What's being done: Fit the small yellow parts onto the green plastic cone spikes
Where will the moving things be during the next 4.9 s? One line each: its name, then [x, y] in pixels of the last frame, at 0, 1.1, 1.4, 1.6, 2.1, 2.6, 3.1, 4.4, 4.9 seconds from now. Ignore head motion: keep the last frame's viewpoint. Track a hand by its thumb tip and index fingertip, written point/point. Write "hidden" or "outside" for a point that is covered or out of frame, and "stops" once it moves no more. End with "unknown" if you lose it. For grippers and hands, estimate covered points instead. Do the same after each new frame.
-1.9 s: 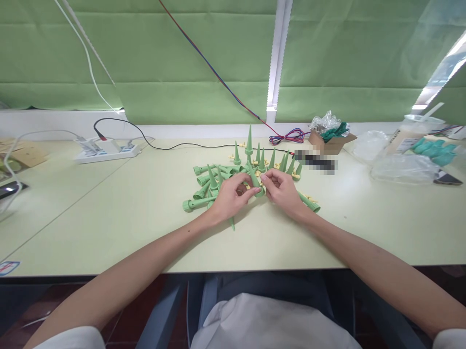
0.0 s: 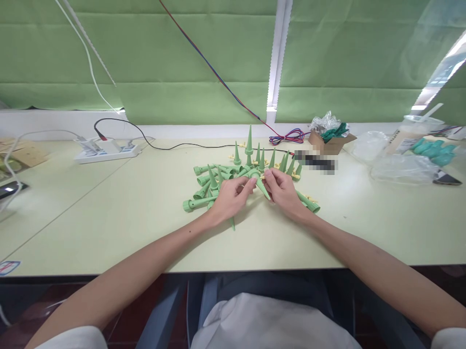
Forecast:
small yellow part: hidden [263, 181] [252, 189] [250, 189] [253, 187] [256, 184] [260, 182] hidden hidden
left hand: [257, 179]/[253, 195] [263, 192]/[251, 191] [259, 192]/[253, 188] [259, 192]/[256, 189] [256, 181]/[252, 190] [258, 177]/[257, 190] [261, 185]/[250, 192] [257, 177]/[255, 194] [264, 188]/[257, 196]

